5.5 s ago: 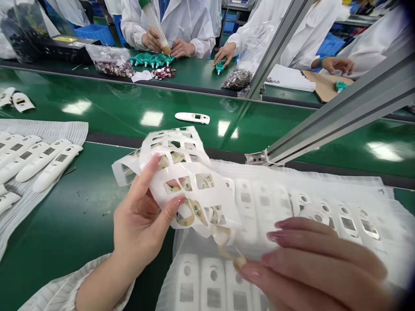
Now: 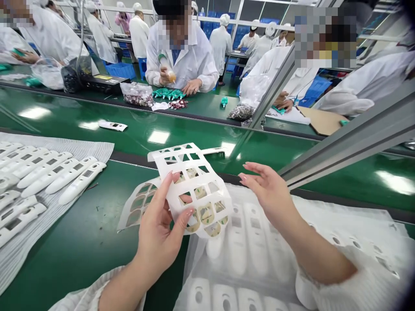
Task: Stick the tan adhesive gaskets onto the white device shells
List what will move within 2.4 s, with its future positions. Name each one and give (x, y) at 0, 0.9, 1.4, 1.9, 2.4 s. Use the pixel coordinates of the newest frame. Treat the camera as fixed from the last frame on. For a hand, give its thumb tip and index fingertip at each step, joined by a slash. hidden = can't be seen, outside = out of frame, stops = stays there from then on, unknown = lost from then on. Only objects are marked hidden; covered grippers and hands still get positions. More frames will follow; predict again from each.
white perforated gasket backing sheet: (189, 186) (197, 203) (196, 202) (197, 205) hidden
tan adhesive gasket: hidden (218, 231) (218, 232) (208, 275) (228, 210)
left hand: (190, 210)/(172, 175) (198, 220)/(184, 185) (198, 224)/(182, 188) (191, 212)/(177, 181) unknown
right hand: (240, 174)/(245, 166) (229, 225)/(224, 224) (226, 221)/(222, 224) (237, 283)/(213, 291) (228, 198)/(235, 205)

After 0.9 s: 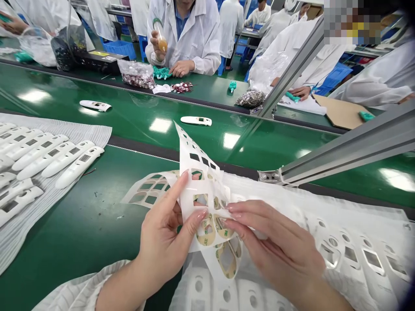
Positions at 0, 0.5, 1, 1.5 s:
tan adhesive gasket: (224, 226) (223, 227) (210, 272) (234, 203)
left hand: (201, 213)/(187, 174) (201, 217)/(185, 178) (194, 203)/(179, 169) unknown
right hand: (235, 220)/(232, 220) (233, 215)/(229, 219) (243, 283)/(216, 290) (235, 190)/(241, 198)

